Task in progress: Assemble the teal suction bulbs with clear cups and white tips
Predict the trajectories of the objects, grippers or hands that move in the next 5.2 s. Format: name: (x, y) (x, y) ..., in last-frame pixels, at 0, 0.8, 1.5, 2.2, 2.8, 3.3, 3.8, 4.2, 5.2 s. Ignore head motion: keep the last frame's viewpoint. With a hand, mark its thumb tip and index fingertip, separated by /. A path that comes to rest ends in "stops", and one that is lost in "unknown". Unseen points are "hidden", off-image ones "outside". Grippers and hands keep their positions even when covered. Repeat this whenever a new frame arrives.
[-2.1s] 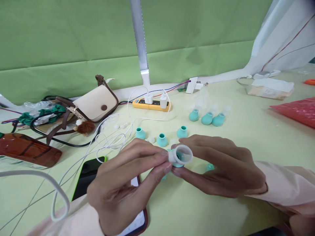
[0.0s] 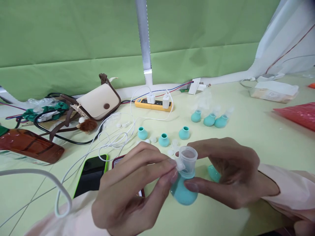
teal suction bulb: (185, 189) (185, 195) (186, 201) (185, 198) (187, 197) (185, 198) (181, 189) (181, 186) (194, 152)
clear plastic cup: (187, 161) (183, 166) (182, 167) (185, 161) (186, 166) (182, 164) (178, 154) (179, 152) (198, 125)
small white valve plug: (179, 165) (174, 171) (176, 168) (178, 165) (177, 174) (174, 164) (172, 158) (173, 155) hidden
left hand: (167, 171)/(185, 175) (173, 172)/(174, 183) (162, 166)/(172, 185) (174, 165)/(182, 174) (176, 177)/(181, 182) (169, 170)/(174, 181) (165, 187)/(175, 169) (169, 187)/(178, 173) (158, 148)/(163, 149)
right hand: (186, 183)/(190, 167) (185, 190)/(196, 181) (184, 188)/(181, 167) (187, 183)/(188, 162) (189, 190)/(187, 172) (186, 188)/(181, 170) (181, 175)/(178, 164) (181, 172)/(180, 159) (195, 145)/(199, 138)

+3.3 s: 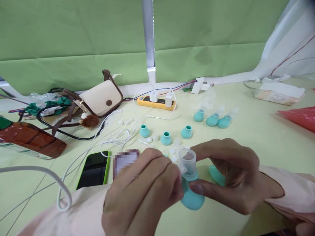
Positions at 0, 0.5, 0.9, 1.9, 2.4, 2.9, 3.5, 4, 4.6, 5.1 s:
teal suction bulb: (192, 195) (187, 186) (188, 183) (201, 149) (205, 141) (174, 162) (175, 185) (148, 125) (153, 125) (153, 124)
teal suction bulb: (218, 176) (218, 176) (218, 176) (218, 176) (218, 176) (218, 176) (218, 176) (218, 176) (218, 176) (200, 133)
clear plastic cup: (188, 162) (183, 152) (184, 150) (205, 123) (203, 128) (198, 160) (213, 146) (195, 143) (193, 153) (193, 153)
small white valve plug: (181, 162) (178, 155) (179, 152) hidden hidden hidden hidden hidden hidden hidden
left hand: (176, 166)/(181, 178) (171, 184)/(182, 166) (175, 184)/(185, 170) (163, 145)/(169, 146) (157, 146)/(161, 157) (179, 171)/(184, 161) (170, 186)/(183, 181) (151, 129)/(152, 121) (153, 126)/(154, 123) (154, 124)/(152, 120)
right hand: (192, 186)/(190, 167) (186, 173)/(185, 161) (187, 170)/(187, 156) (202, 143)/(207, 136) (205, 138)/(203, 134) (187, 168)/(195, 165) (199, 128)/(222, 141) (204, 143)/(202, 143) (221, 171)/(212, 161) (207, 141)/(185, 134)

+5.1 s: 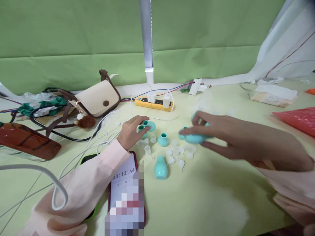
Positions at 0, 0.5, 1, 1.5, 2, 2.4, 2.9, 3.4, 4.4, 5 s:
teal suction bulb: (195, 136) (170, 128) stops
teal suction bulb: (196, 118) (196, 118) (196, 118) (196, 119) (154, 152) (153, 174) (152, 203) (168, 171) (186, 204) (203, 157)
clear plastic cup: (199, 109) (199, 109) (199, 109) (198, 111) (168, 147) (175, 201) (164, 198) (151, 178) (169, 207) (154, 180)
white nozzle tip: hidden hidden hidden (201, 104) (181, 141) (183, 200) (191, 171) (176, 150) hidden hidden
left hand: (151, 126)/(149, 121) (152, 129)/(154, 124) (151, 130)/(154, 126) (149, 132)/(153, 127) (182, 173)/(170, 125) (171, 215)/(164, 219) (181, 207)/(172, 204) (165, 185)/(164, 174) (175, 217)/(167, 209) (168, 194)/(163, 180)
right hand: (204, 143)/(182, 136) (174, 129)/(171, 126) (200, 107)/(198, 96) (200, 108)/(204, 109) (187, 143)/(197, 149) (176, 226)/(191, 210) (177, 162)/(202, 175) (173, 153)/(178, 149) (179, 227)/(177, 212) (196, 166)/(195, 166)

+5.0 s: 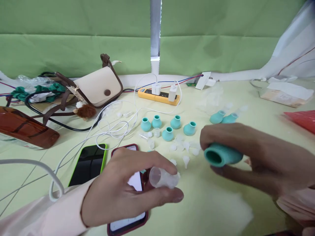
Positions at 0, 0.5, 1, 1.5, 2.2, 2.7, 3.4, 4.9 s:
teal suction bulb: (223, 155) (207, 130) (204, 135) stops
clear plastic cup: (163, 178) (174, 169) (176, 172) (184, 181) (183, 181) (178, 181) (179, 182) (158, 146)
small white valve plug: (177, 176) (180, 176) (183, 175) (190, 186) (188, 177) (185, 178) (184, 177) hidden
left hand: (181, 195)/(174, 179) (176, 181)/(185, 163) (184, 184)/(186, 169) (194, 208)/(196, 184) (183, 178)/(196, 164) (183, 177)/(187, 188) (184, 180)/(192, 179) (156, 149)/(160, 144)
right hand: (213, 164)/(210, 164) (211, 132)/(204, 128) (224, 157)/(223, 153) (198, 202)/(190, 188) (197, 188)/(193, 188) (206, 186)/(197, 197) (203, 184)/(195, 188) (187, 145)/(193, 154)

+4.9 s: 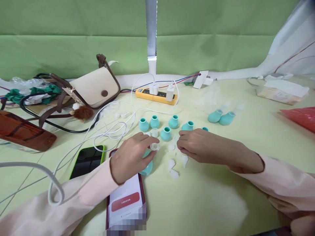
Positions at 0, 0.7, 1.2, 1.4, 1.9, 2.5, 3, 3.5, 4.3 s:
teal suction bulb: (215, 117) (215, 117) (215, 117) (215, 115) (180, 144) (159, 196) (135, 172) (160, 183) (171, 199)
teal suction bulb: (147, 165) (148, 166) (161, 157) (162, 158) (161, 161) stops
clear plastic cup: (155, 147) (165, 144) (165, 144) (165, 144) hidden hidden hidden hidden hidden
clear plastic cup: (222, 108) (222, 108) (222, 108) (223, 106) hidden (180, 187) (159, 153) (177, 162) (190, 180)
white nozzle tip: (226, 105) (226, 103) (226, 102) (227, 101) hidden hidden (184, 153) hidden hidden
small white valve plug: hidden hidden hidden hidden hidden (182, 196) (159, 159) (182, 169) hidden
left hand: (153, 150)/(158, 145) (151, 174)/(151, 162) (158, 165)/(160, 155) (162, 167)/(161, 154) (174, 175)/(171, 148) (193, 208)/(187, 203) (161, 168)/(166, 161) (179, 185)/(176, 174) (193, 215)/(177, 210)
right hand: (184, 145)/(191, 153) (221, 107)/(222, 101) (225, 103)/(222, 95) (221, 108)/(220, 103) (209, 147)/(219, 134) (191, 199)/(196, 187) (176, 160)/(173, 157) (180, 165)/(168, 142) (178, 193)/(204, 194)

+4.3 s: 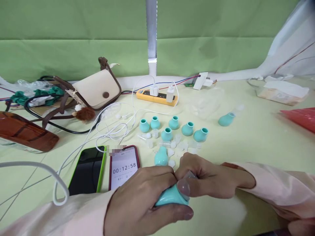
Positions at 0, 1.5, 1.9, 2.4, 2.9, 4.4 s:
teal suction bulb: (171, 197) (137, 139) stops
clear plastic cup: (190, 178) (174, 161) (172, 170) (172, 181) stops
small white valve plug: hidden (176, 168) (178, 176) (181, 187) (178, 183) (179, 179)
left hand: (193, 212)/(177, 208) (171, 170)/(179, 146) (175, 183)/(180, 162) (174, 196)/(191, 172) (173, 191)/(184, 168) (173, 190)/(186, 172)
right hand: (178, 192)/(203, 193) (173, 150)/(184, 183) (180, 160)/(185, 172) (186, 197)/(180, 188) (183, 187)/(177, 185) (188, 174)/(188, 184)

